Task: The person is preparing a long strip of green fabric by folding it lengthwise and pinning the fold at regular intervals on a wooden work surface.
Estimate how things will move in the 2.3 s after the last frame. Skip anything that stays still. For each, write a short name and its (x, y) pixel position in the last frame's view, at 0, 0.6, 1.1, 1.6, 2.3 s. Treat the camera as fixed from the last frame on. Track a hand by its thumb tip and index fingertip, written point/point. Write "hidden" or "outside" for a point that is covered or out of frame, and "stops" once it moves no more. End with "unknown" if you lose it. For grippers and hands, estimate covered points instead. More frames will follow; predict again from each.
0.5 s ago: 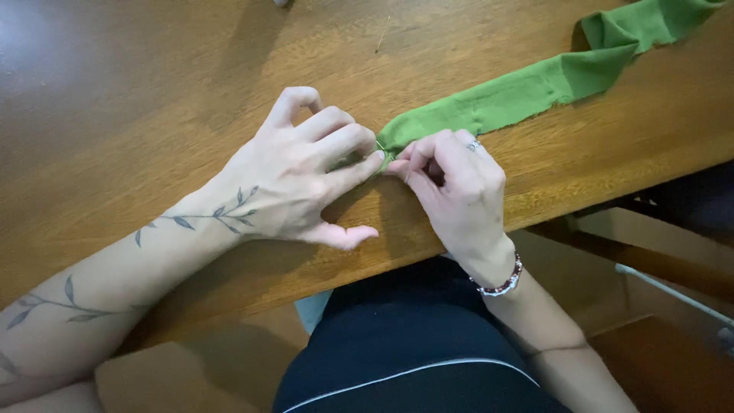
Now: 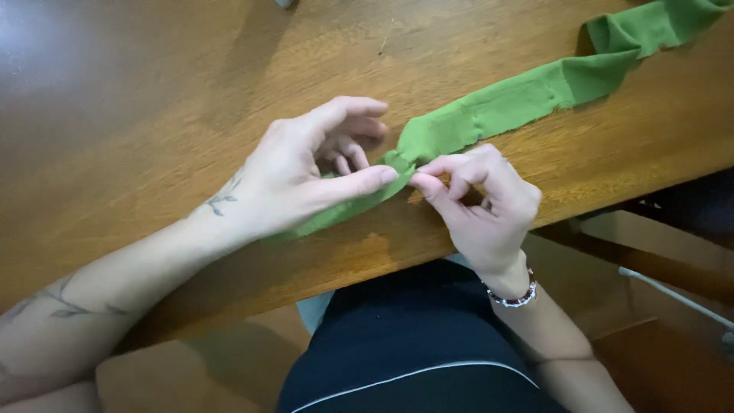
long green fabric strip: (495, 109) (482, 114) (480, 112) (481, 110) (530, 101)
small metal sewing pin: (408, 172) (409, 171) (406, 173) (432, 155) (464, 132)
left hand: (388, 180)/(387, 116) (394, 167)/(407, 124) (391, 162)/(398, 131) (392, 166)/(395, 141) (356, 169)/(357, 157)
right hand: (415, 173)/(452, 201) (419, 181)/(452, 202) (415, 181)/(451, 202) (439, 199)/(457, 121) (508, 148)/(553, 46)

